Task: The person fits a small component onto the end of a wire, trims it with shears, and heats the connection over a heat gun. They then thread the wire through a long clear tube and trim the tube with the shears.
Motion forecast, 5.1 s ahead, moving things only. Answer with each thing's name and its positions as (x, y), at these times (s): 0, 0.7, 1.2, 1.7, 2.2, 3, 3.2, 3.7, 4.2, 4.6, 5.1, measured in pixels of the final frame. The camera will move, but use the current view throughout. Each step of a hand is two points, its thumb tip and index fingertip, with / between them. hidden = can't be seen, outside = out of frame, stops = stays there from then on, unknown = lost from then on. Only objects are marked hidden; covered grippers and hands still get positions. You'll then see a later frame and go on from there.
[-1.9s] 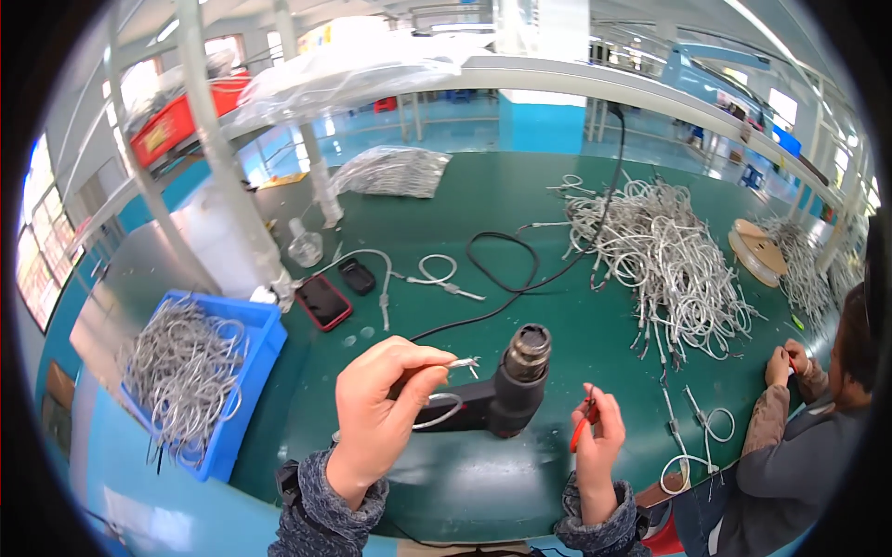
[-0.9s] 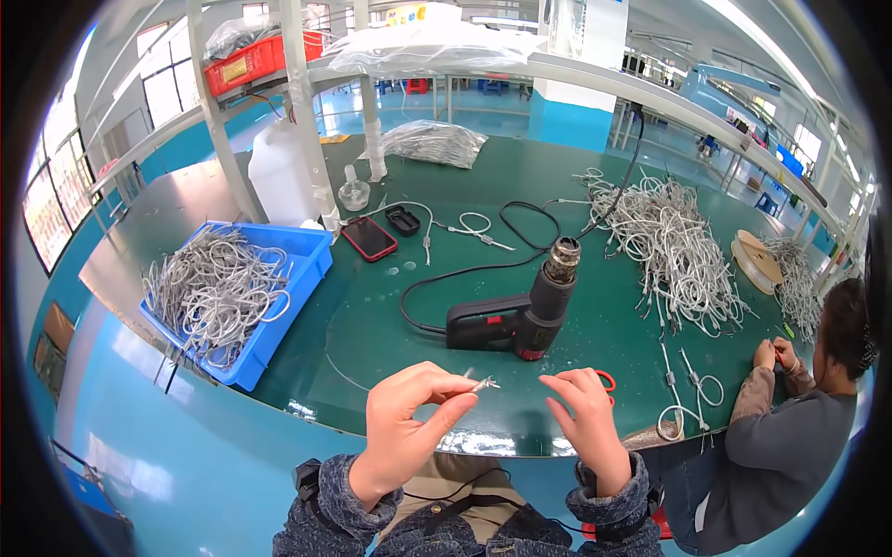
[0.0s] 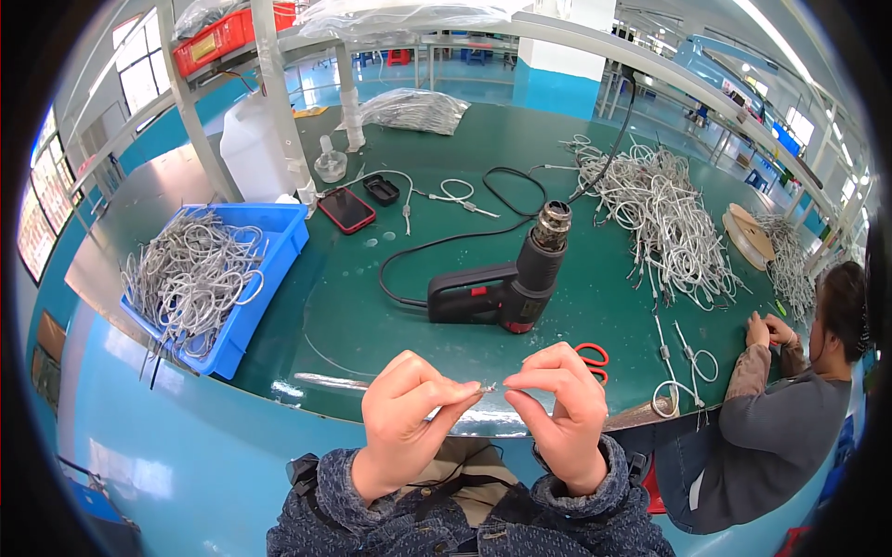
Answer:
looped grey cable with inline connector: (348, 383) (351, 379) (355, 384) (449, 415) (439, 402) hidden hidden hidden hidden hidden hidden
looped grey cable with inline connector: (695, 362) (695, 362) (695, 362) (695, 362) (695, 362) (685, 353) (682, 350) (699, 340) (499, 414) (513, 417) (508, 431)
left hand: (474, 398)/(470, 392) (477, 398)/(472, 389) (474, 399)/(472, 392) (446, 388)/(451, 380) (430, 406)/(440, 388) (206, 310)/(203, 291) (218, 314)/(212, 291) (448, 384)/(456, 349) (530, 378)/(531, 356) (516, 391)/(516, 382) (509, 399)/(508, 393)
right hand: (505, 396)/(512, 381) (514, 381)/(515, 369) (549, 368)/(546, 353) (563, 387)/(564, 368) (425, 420)/(421, 395) (688, 359)/(694, 352) (686, 358)/(692, 352) (687, 359)/(699, 348) (501, 406)/(516, 390) (529, 404)/(536, 370) (511, 409)/(509, 376)

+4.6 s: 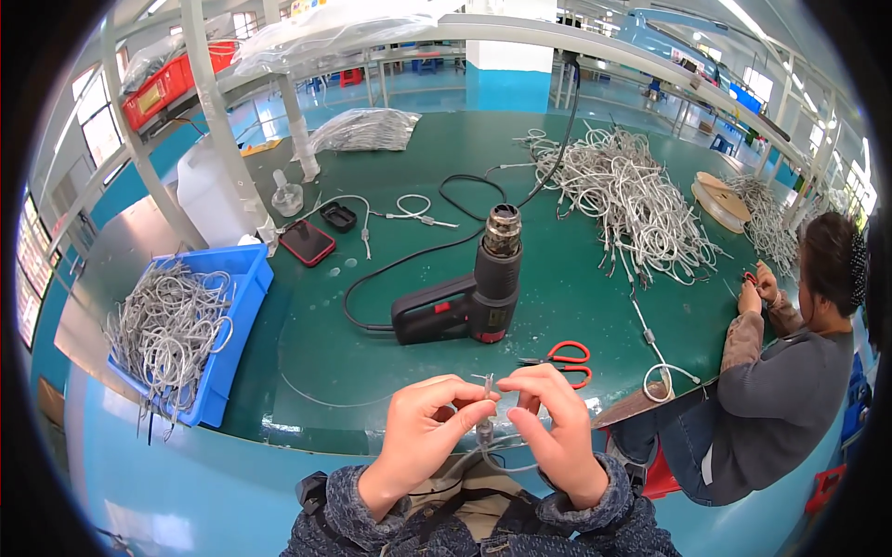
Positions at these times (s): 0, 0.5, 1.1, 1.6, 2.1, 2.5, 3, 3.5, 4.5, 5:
looped grey cable with inline connector: (486, 434) (485, 447) (480, 454) (483, 461) (485, 476) (487, 475) (485, 470) (488, 472) (493, 480) (491, 479)
left hand: (487, 407)/(486, 398) (483, 415)/(481, 409) (466, 395)/(472, 378) (470, 407)/(465, 392) (476, 425)/(460, 410) (478, 432)/(464, 421) (482, 435)/(465, 423) (479, 432)/(464, 427) (478, 438)/(467, 432) (474, 439)/(472, 436)
right hand: (503, 418)/(504, 383) (487, 424)/(479, 392) (488, 422)/(474, 409) (490, 427)/(471, 416) (485, 436)/(469, 438) (483, 442)/(470, 445) (481, 438)/(469, 435) (474, 439)/(468, 433) (475, 441)/(464, 448) (478, 439)/(465, 441)

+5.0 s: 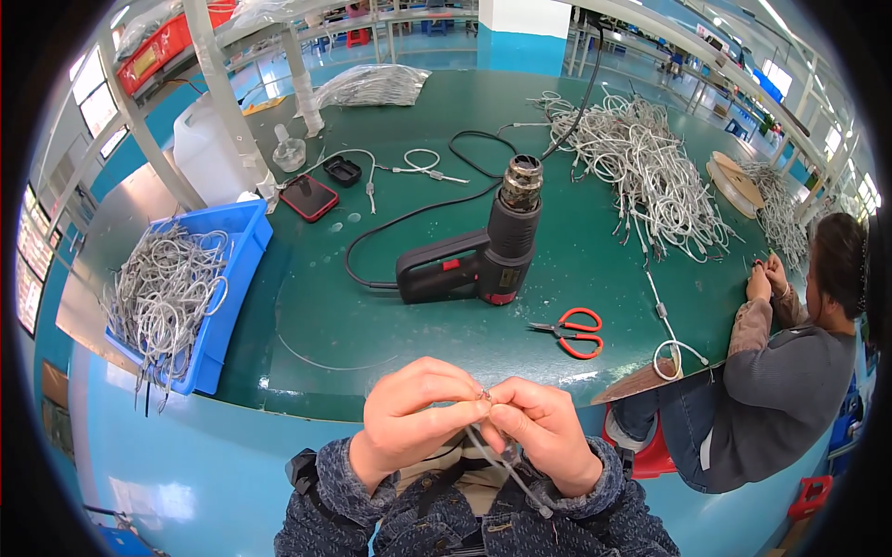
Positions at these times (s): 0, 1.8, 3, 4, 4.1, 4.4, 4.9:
looped grey cable with inline connector: (505, 457) (496, 446) (486, 418) (480, 401) (478, 399) (438, 269) (366, 175)
left hand: (485, 410)/(484, 407) (487, 400)/(476, 379) (483, 383)/(482, 363) (482, 355)/(485, 344) (480, 350)/(483, 340) (434, 280)/(442, 281) (468, 183)/(469, 176)
right hand: (489, 409)/(474, 412) (484, 400)/(471, 400) (488, 372)/(473, 376) (502, 346)/(482, 350) (502, 345)/(480, 346) (542, 326)/(524, 312) (532, 350)/(526, 339)

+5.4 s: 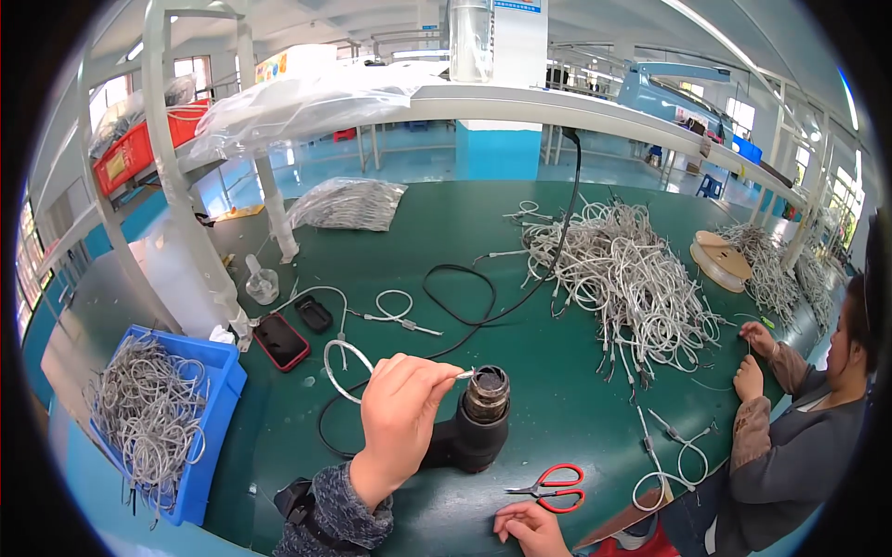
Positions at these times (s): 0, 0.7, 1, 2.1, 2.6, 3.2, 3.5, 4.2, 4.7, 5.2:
red-handled shears: (551, 489) (551, 489) (551, 489) (551, 489) (548, 492) (500, 527) (490, 529) (486, 524) (488, 522) (507, 515)
looped grey cable with inline connector: (346, 366) (348, 364) (350, 364) (337, 370) (322, 419) (408, 546) (407, 553) (417, 541) (422, 541) (417, 535)
left hand: (453, 381)/(453, 373) (456, 384)/(458, 373) (459, 384)/(458, 374) (457, 388)/(461, 378) (424, 422)/(429, 404) (432, 500)/(440, 483) (436, 505)/(446, 490) (437, 500)/(449, 487) (435, 502)/(447, 490) (422, 486)/(428, 465)
right hand: (502, 520)/(496, 512) (503, 523)/(497, 515) (503, 522)/(496, 515) (501, 523)/(495, 517) (563, 497)/(550, 482) (490, 526)/(479, 488) (474, 529)/(464, 489) (471, 523)/(462, 485) (472, 522)/(469, 482) (492, 512)/(492, 477)

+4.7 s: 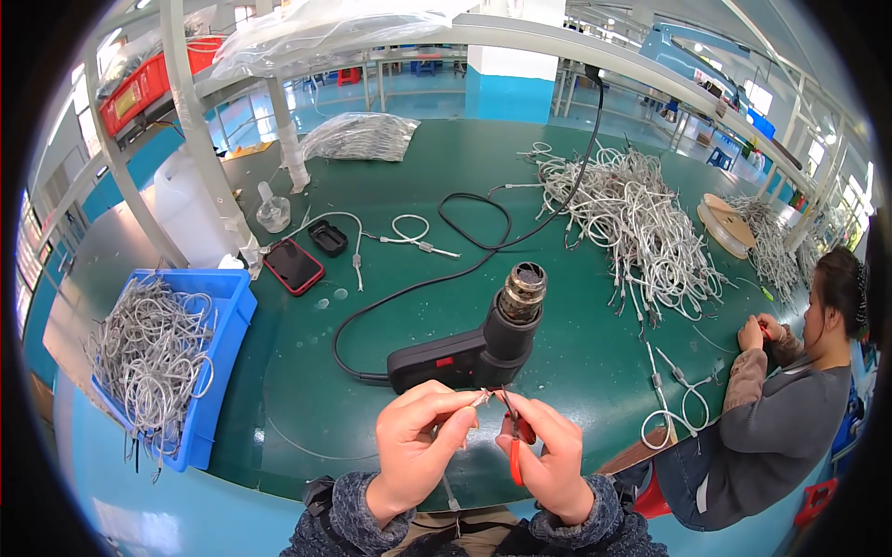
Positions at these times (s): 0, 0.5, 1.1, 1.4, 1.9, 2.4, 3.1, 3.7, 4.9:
red-handled shears: (516, 437) (534, 431) (529, 445) (527, 446) (527, 444) (526, 443) (526, 442) (522, 443) (522, 436)
looped grey cable with inline connector: (452, 457) (447, 450) (376, 276) (383, 261) (384, 259) (384, 257) (381, 258) (381, 282) (399, 511)
left hand: (466, 411)/(479, 397) (453, 395)/(461, 369) (481, 285)/(494, 269) (489, 281)/(498, 264) unknown
right hand: (498, 440)/(499, 392) (517, 430)/(519, 389) (520, 438)/(524, 413) (521, 440)/(521, 414) (519, 440)/(521, 413) (516, 441)/(519, 413) (519, 441)/(520, 413) (517, 437)/(519, 414) (514, 431)/(517, 408)

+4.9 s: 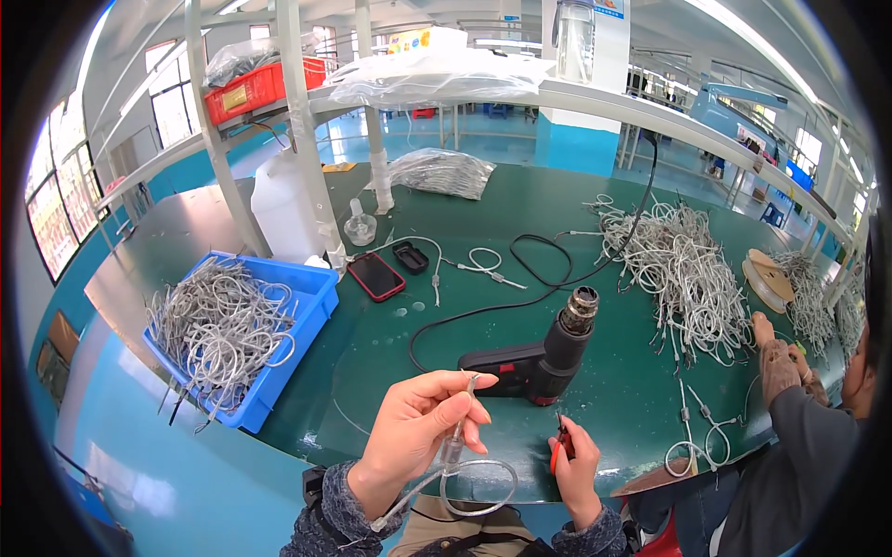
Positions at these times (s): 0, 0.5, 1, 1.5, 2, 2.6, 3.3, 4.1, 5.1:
red-handled shears: (560, 443) (559, 441) (553, 435) (540, 435) (554, 437) stops
looped grey cable with inline connector: (460, 466) (451, 453) (440, 471) hidden hidden hidden hidden hidden hidden
looped grey cable with inline connector: (714, 430) (714, 430) (714, 430) (714, 430) (710, 415) (718, 397) (513, 493) (507, 504) (516, 499)
left hand: (463, 395)/(482, 379) (477, 407)/(475, 397) (462, 415)/(463, 404) (234, 324)/(237, 315) (264, 360)/(262, 333) (447, 456)/(457, 443) (508, 454)/(515, 451) (513, 467)/(521, 466) (510, 481)/(517, 486)
right hand: (553, 441)/(560, 419) (552, 441)/(559, 417) (554, 443)/(554, 418) (537, 444)/(541, 423) (698, 413)/(703, 406) (706, 403)/(715, 397) (507, 482)/(520, 469) (509, 481)/(508, 466) (522, 476)/(532, 471)

